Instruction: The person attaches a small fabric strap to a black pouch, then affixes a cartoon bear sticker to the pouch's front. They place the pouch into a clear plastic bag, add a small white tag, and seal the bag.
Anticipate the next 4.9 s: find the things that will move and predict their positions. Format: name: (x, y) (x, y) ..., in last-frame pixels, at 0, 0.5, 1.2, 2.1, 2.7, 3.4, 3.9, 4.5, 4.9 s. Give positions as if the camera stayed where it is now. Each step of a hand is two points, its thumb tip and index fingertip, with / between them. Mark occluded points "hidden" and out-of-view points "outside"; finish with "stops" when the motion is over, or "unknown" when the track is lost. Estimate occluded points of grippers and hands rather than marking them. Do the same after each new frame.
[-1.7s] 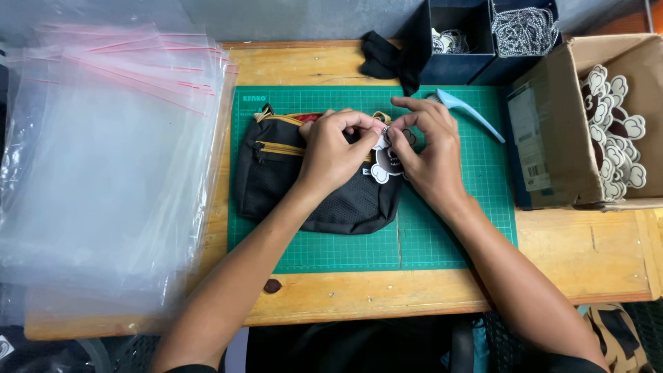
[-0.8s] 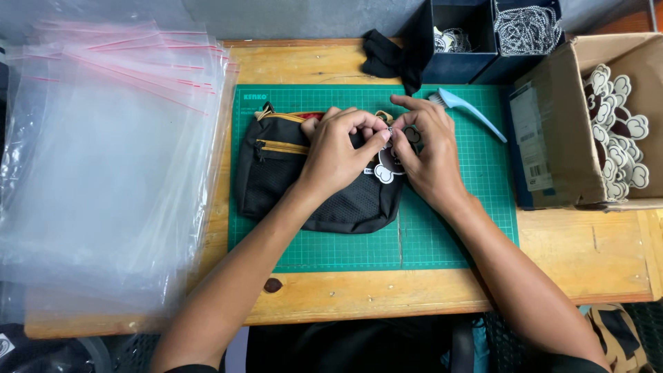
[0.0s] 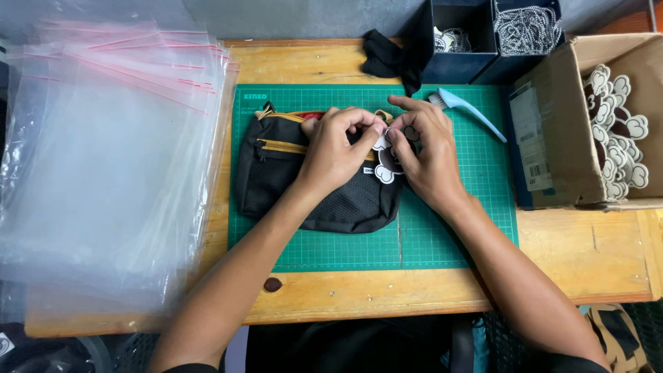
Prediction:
cartoon bear tag: (392, 157) (391, 157) (392, 158) (397, 158) (400, 158) (405, 160) (407, 173) (396, 179) (399, 183)
left hand: (378, 130)/(383, 125) (383, 133)/(384, 128) (384, 137)/(382, 133) (388, 139)/(390, 126) (384, 131)/(382, 134) (376, 136)/(370, 138) (367, 158)/(376, 134) (376, 131)/(373, 127) (384, 136)/(380, 133)
right hand: (389, 130)/(393, 132) (390, 129)/(393, 130) (389, 130)/(392, 131) (387, 131)/(391, 133) (388, 130)/(391, 132) (387, 133)/(390, 133) (399, 153)/(397, 124) (384, 144)/(379, 117) (382, 144)/(382, 102)

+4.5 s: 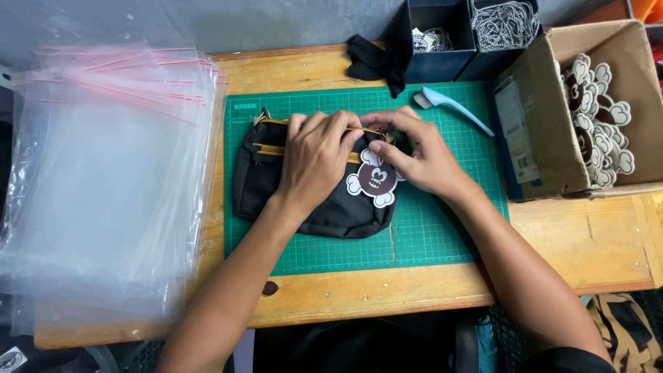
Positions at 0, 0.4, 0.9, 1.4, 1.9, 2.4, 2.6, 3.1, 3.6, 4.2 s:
black pouch with yellow zippers: (315, 176) (321, 179) (323, 178) (324, 179) (322, 182) (338, 176) stops
clear plastic zip bag: (111, 181) (111, 181) (111, 181) (111, 181) (111, 181) (128, 186) (132, 190) (136, 191) (145, 185) (252, 103)
left hand: (361, 133)/(358, 130) (369, 138)/(365, 134) (366, 136)/(362, 130) (359, 162)/(351, 140) (341, 151)/(331, 147) (164, 211)/(157, 209) (165, 215)/(158, 212) (188, 205)/(174, 193) (205, 201)/(175, 184) (298, 158)/(287, 165)
right hand: (369, 146)/(363, 119) (368, 145)/(365, 105) (371, 141)/(367, 106) (365, 150)/(352, 120) (356, 138)/(350, 103) (186, 108)/(177, 104) (175, 96)/(170, 85) (196, 94)/(185, 90) (203, 88)/(192, 84) (331, 147)/(335, 150)

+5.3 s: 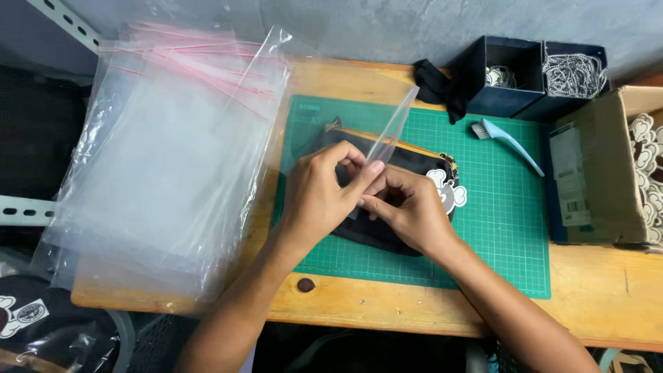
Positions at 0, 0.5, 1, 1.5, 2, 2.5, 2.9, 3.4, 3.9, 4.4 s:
black pouch with yellow zippers: (381, 191) (381, 191) (374, 189) (414, 149) (440, 157) (442, 150) (422, 198) (410, 211) stops
cartoon bear tag: (445, 194) (445, 194) (421, 212) (463, 206) (494, 215) (487, 216) (485, 234) (473, 234) (479, 233) (482, 233)
clear plastic zip bag: (326, 112) (331, 90) (281, 92) (270, 86) (297, 104) (286, 104) (309, 110) (311, 123) (319, 125) (335, 117)
left hand: (378, 166)/(363, 169) (339, 138)/(352, 122) (311, 128)/(329, 126) (311, 143)/(316, 105) (353, 159)/(363, 132) (338, 152)/(353, 120) (348, 163)/(371, 127) (352, 181)/(387, 138) (357, 183)/(403, 148) (368, 184)/(415, 163)
right hand: (350, 199)/(362, 200) (372, 180)/(380, 186) (386, 165)/(395, 129) (456, 137)/(459, 117) (487, 144)/(482, 122) (494, 142)/(500, 118) (448, 169)/(439, 151) (423, 176)/(399, 164) (425, 179)/(398, 172) (433, 175)/(414, 147)

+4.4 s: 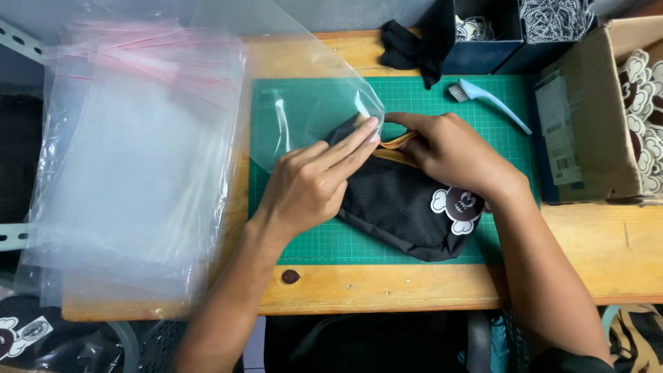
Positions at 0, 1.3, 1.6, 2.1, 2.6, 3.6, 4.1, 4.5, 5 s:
black pouch with yellow zippers: (394, 186) (362, 174) (351, 168) (340, 159) (291, 127) (278, 131) stops
cartoon bear tag: (462, 203) (431, 206) (425, 197) (412, 187) (363, 156) (349, 141) (355, 141) stops
clear plastic zip bag: (295, 98) (296, 111) (294, 116) (288, 121) (283, 117) (288, 132) stops
left hand: (335, 166)/(380, 138) (341, 173)/(384, 140) (343, 175)/(384, 141) (332, 164)/(357, 114) (350, 162)/(375, 123) (358, 170)/(381, 130) (361, 172)/(380, 161) stops
right hand: (408, 147)/(385, 119) (386, 143)/(382, 98) (398, 147)/(390, 89) (421, 180)/(405, 96) (368, 137)/(399, 109) (430, 100)/(430, 86) (476, 20)/(476, 12) (480, 18)/(469, 13) (483, 8)/(482, 0)

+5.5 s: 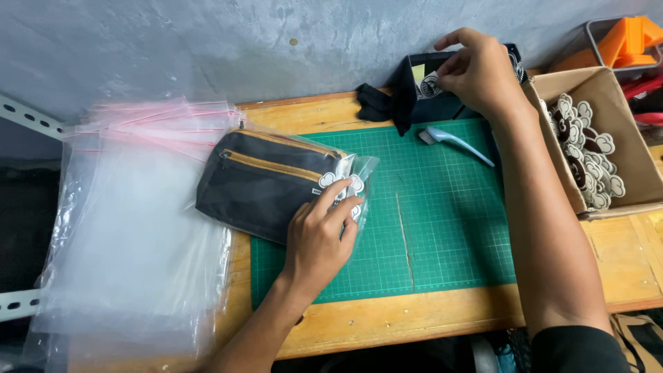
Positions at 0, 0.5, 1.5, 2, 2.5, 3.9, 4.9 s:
black pouch with yellow zippers: (276, 189) (276, 184) (265, 190) (286, 177) (290, 176) (296, 182) (304, 188)
cartoon bear tag: (342, 192) (342, 194) (319, 187) (337, 173) (341, 170) (352, 176) (358, 182)
clear plastic zip bag: (285, 189) (286, 187) (276, 191) (299, 178) (303, 176) (310, 182) (318, 188)
small white square logo tag: (431, 84) (394, 140) (285, 208) (306, 192) (310, 189) (319, 196) (326, 202)
left hand: (345, 215)/(361, 203) (338, 205)/(351, 185) (351, 198)/(358, 187) (375, 236)/(376, 215) (373, 217)/(367, 228) (386, 231)/(379, 245) (391, 234)/(383, 252)
right hand: (443, 83)/(435, 53) (409, 139)/(402, 116) (333, 210)/(313, 216) (397, 161)/(383, 138) (389, 199)/(391, 219) (389, 195)/(397, 206) (395, 195)/(403, 206)

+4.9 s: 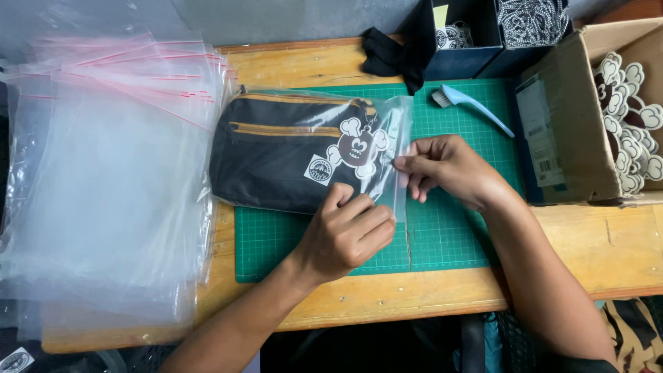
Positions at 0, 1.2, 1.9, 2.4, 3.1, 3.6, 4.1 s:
black pouch with yellow zippers: (294, 152) (314, 179) stops
cartoon bear tag: (357, 148) (377, 164) (358, 172) (353, 174) hidden hidden hidden
clear plastic zip bag: (310, 153) (330, 177) stops
small white square logo tag: (319, 170) hidden (343, 197) stops
left hand: (392, 213)/(381, 231) (375, 194)/(385, 187) (337, 167)/(312, 115) (337, 169)/(315, 120) (337, 173)/(321, 123) (339, 180)/(329, 131) (338, 184)/(327, 132)
right hand: (399, 165)/(406, 178) (413, 128)/(431, 102) (339, 185)/(332, 135) (339, 186)/(329, 141) stops

